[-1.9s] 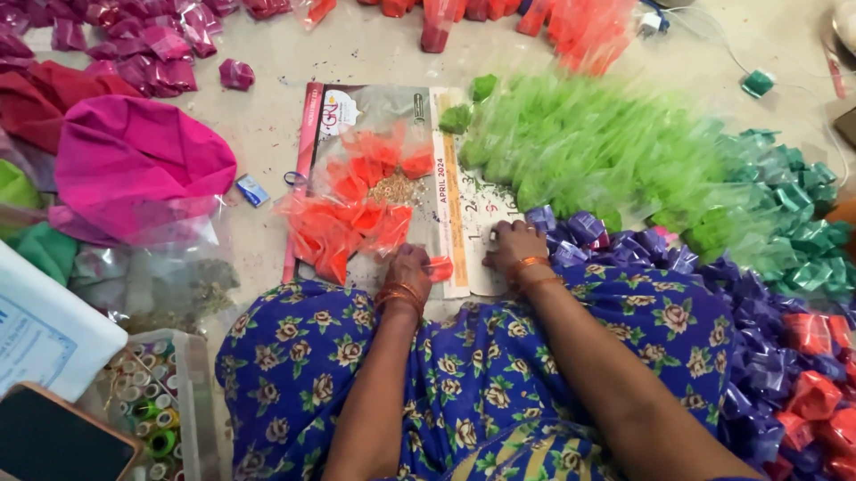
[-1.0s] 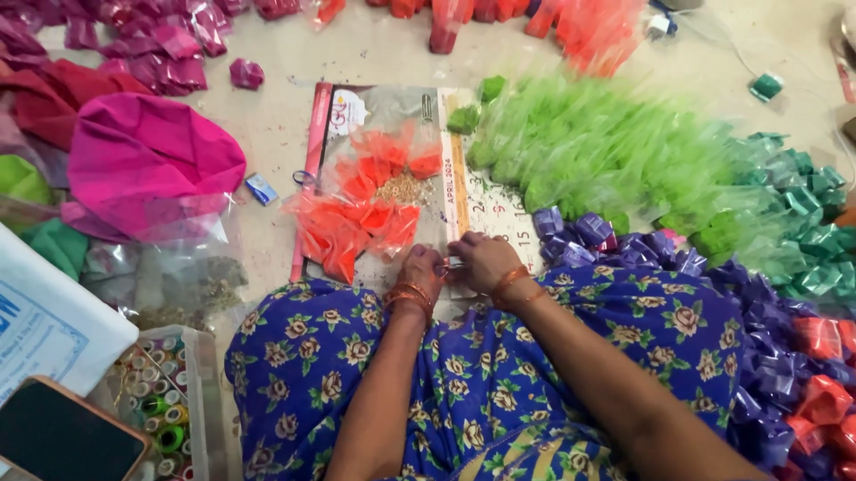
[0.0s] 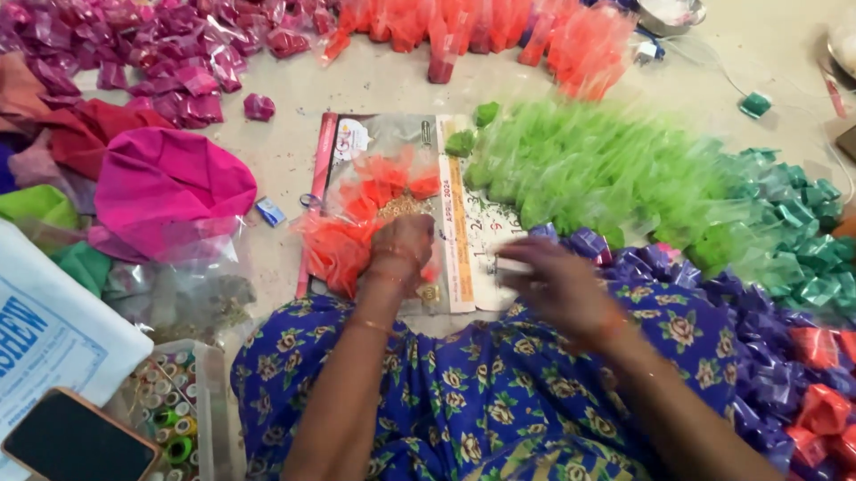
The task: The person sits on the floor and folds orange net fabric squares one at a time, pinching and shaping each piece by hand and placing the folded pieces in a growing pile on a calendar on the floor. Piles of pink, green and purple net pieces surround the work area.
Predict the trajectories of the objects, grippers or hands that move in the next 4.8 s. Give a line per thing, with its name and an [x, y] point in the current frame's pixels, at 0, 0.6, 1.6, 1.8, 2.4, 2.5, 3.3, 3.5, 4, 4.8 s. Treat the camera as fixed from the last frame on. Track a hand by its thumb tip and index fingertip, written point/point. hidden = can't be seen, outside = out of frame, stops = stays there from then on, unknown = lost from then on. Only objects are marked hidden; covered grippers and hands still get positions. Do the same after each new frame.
small orange packet in clear plastic: [425, 267] [471, 238] [445, 244] [437, 280] [451, 260] [451, 255] [441, 253] [440, 255] [439, 258] [421, 264]
left hand: [419, 239]/[423, 236] [379, 215]/[388, 211] [395, 270]/[397, 267] [385, 274]/[391, 272] [381, 272]/[389, 270] [384, 273]/[392, 271] [428, 271]/[423, 265] [428, 271]/[421, 264] [429, 267]/[427, 268] [395, 257]/[409, 252]
right hand: [519, 291]/[505, 252] [486, 214]/[479, 204] [452, 230]/[438, 219] [443, 267]/[440, 258] [468, 256]/[459, 258] [468, 246]/[458, 246] [444, 239]/[445, 246] [447, 236]/[447, 243] [449, 234]/[447, 240] [442, 247]/[438, 244]

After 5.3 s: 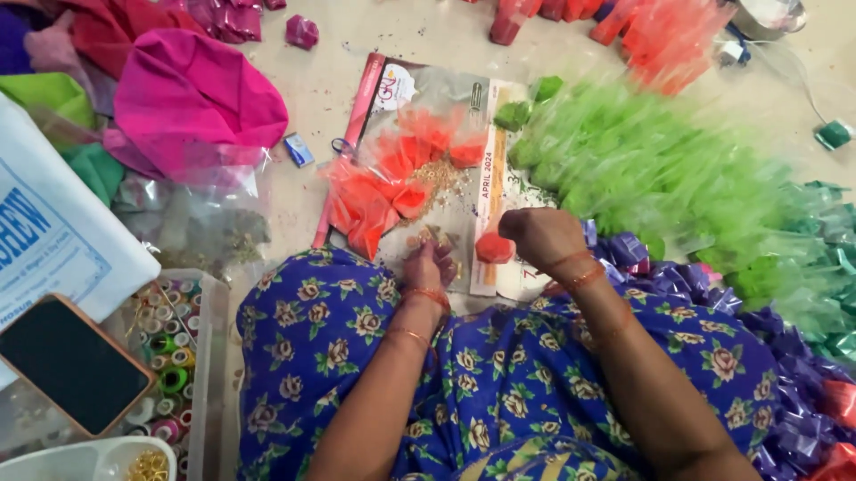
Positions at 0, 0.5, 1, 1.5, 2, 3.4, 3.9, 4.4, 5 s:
small orange packet in clear plastic: [495, 246] [483, 260] [470, 249] [454, 244] [456, 261] [467, 258] [464, 262] [487, 249] [479, 259]
left hand: [426, 240]/[438, 243] [431, 236]/[445, 241] [439, 227]/[469, 229] [418, 232]/[438, 228] [399, 236]/[450, 233] [424, 230]/[475, 238] [415, 231]/[471, 239] [408, 235]/[461, 244] [406, 238]/[446, 244]
right hand: [512, 235]/[508, 236] [491, 252]/[494, 245] [492, 241]/[493, 242] [491, 234]/[498, 226] [481, 292]/[480, 247] [494, 260]/[485, 245] [495, 274]/[484, 263] [500, 251]/[485, 234] [493, 258]/[491, 250]

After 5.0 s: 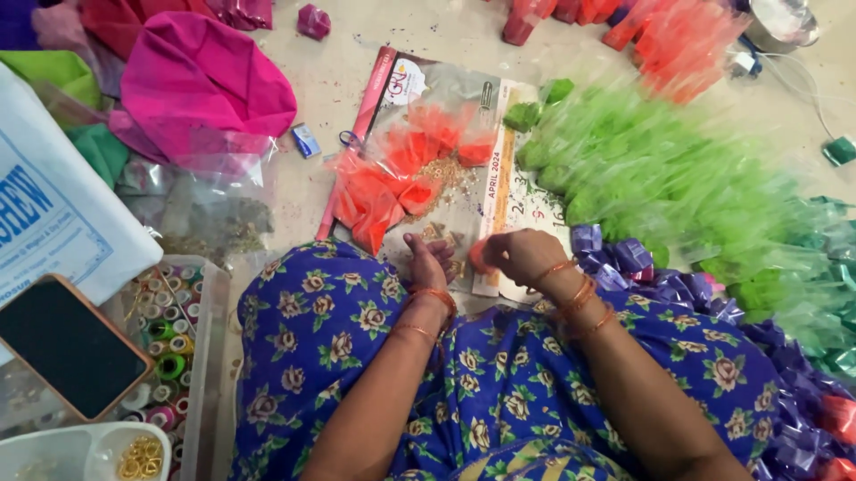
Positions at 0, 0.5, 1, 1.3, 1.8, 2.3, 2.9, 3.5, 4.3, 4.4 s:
small orange packet in clear plastic: [480, 257] [486, 257] [489, 254] [503, 253] [517, 271] [526, 275] [525, 275] [495, 254] [495, 255] [489, 251]
left hand: [406, 233]/[447, 241] [467, 226]/[488, 226] [481, 236]/[491, 222] [495, 241]/[504, 223] [511, 254]/[522, 241] [519, 256]/[524, 251] [516, 253]/[521, 249] [469, 227]/[486, 219] [471, 230]/[486, 224] [469, 229]/[479, 219]
right hand: [494, 256]/[492, 247] [529, 241]/[530, 238] [526, 236]/[519, 226] [527, 232]/[528, 229] [521, 228]/[525, 223] [520, 229]/[527, 225] [522, 223]/[528, 213] [522, 236]/[523, 228] [508, 242]/[523, 223] [499, 250]/[511, 229]

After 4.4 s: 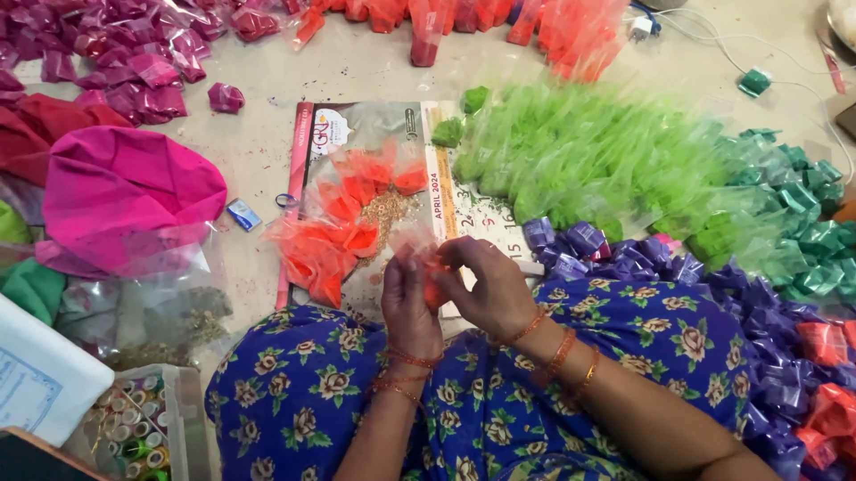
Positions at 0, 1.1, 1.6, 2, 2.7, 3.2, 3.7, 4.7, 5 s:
small orange packet in clear plastic: [432, 281] [437, 284] [445, 274] [457, 279] [456, 279] [445, 275] stops
left hand: [409, 264]/[417, 251] [429, 267]/[430, 255] [443, 274]/[433, 253] [450, 276]/[441, 266] [448, 267]/[447, 260] [438, 266]/[430, 260] [436, 277]/[433, 269] stops
right hand: [439, 279]/[445, 256] [448, 262]/[455, 249] [456, 249]/[455, 247] [470, 233]/[468, 231] [464, 238]/[465, 233] [450, 264]/[458, 256] [453, 274]/[457, 264] stops

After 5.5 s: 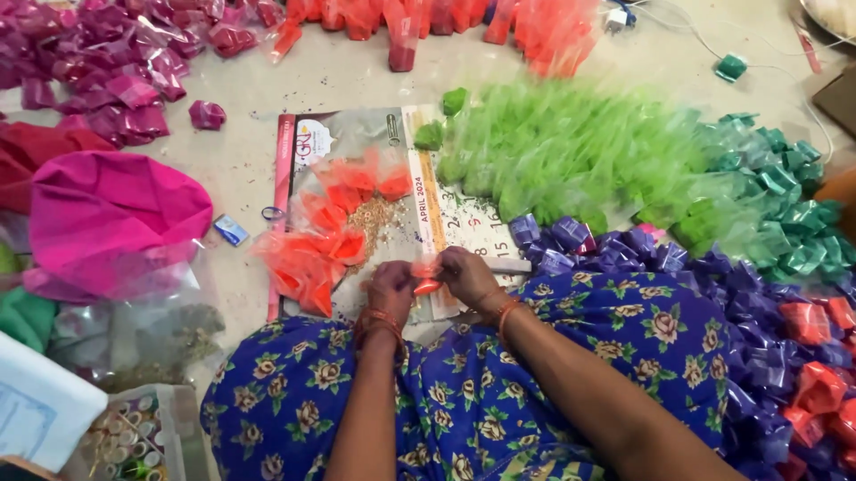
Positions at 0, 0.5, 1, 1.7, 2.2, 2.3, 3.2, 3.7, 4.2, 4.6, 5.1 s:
small orange packet in clear plastic: [425, 277] [424, 286] [425, 287] [429, 295] [426, 296] [421, 294] [420, 293] [419, 290] stops
left hand: [414, 282]/[410, 273] [412, 281]/[418, 272] [423, 283]/[416, 273] [407, 269]/[409, 260] stops
right hand: [438, 277]/[442, 273] [439, 279]/[435, 271] [431, 282]/[434, 273] [431, 263]/[424, 257] [431, 262]/[422, 261] [429, 259]/[419, 255] [430, 265]/[426, 267] [431, 266]/[425, 256] [431, 265]/[429, 263] [429, 268]/[424, 259] [429, 271]/[428, 266]

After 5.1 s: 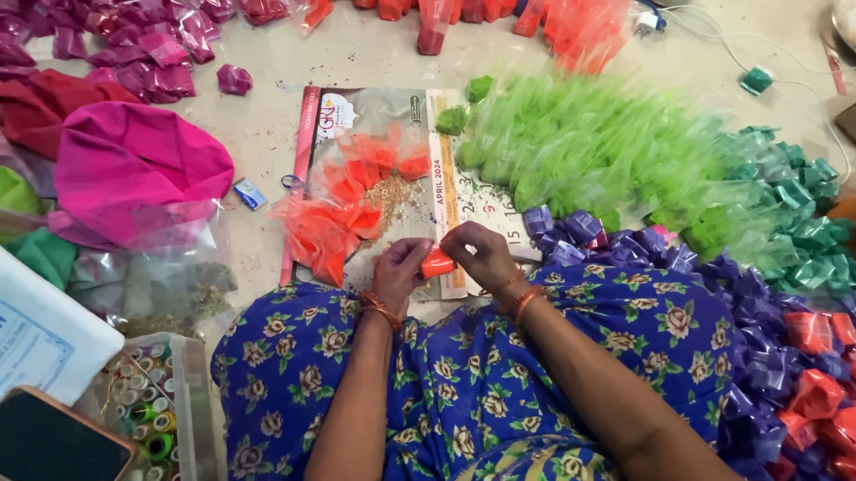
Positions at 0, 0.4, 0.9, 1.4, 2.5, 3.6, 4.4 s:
small orange packet in clear plastic: [437, 262] [439, 259] [436, 264] [439, 261] [447, 261] [443, 271] [495, 246]
small silver stapler: [527, 254] [527, 254] [527, 254] [527, 254] [501, 238] [453, 256] [500, 263]
left hand: [424, 246]/[430, 246] [433, 253]/[431, 246] [433, 259]/[432, 253] [437, 258]/[433, 254] [436, 257]/[435, 255] [438, 259]/[442, 255] [415, 250]/[416, 235]
right hand: [448, 248]/[447, 244] [452, 252]/[446, 244] [446, 262]/[444, 258] [445, 264]/[444, 256] [480, 250]/[504, 209] [454, 274]/[449, 248] [506, 250]/[520, 240]

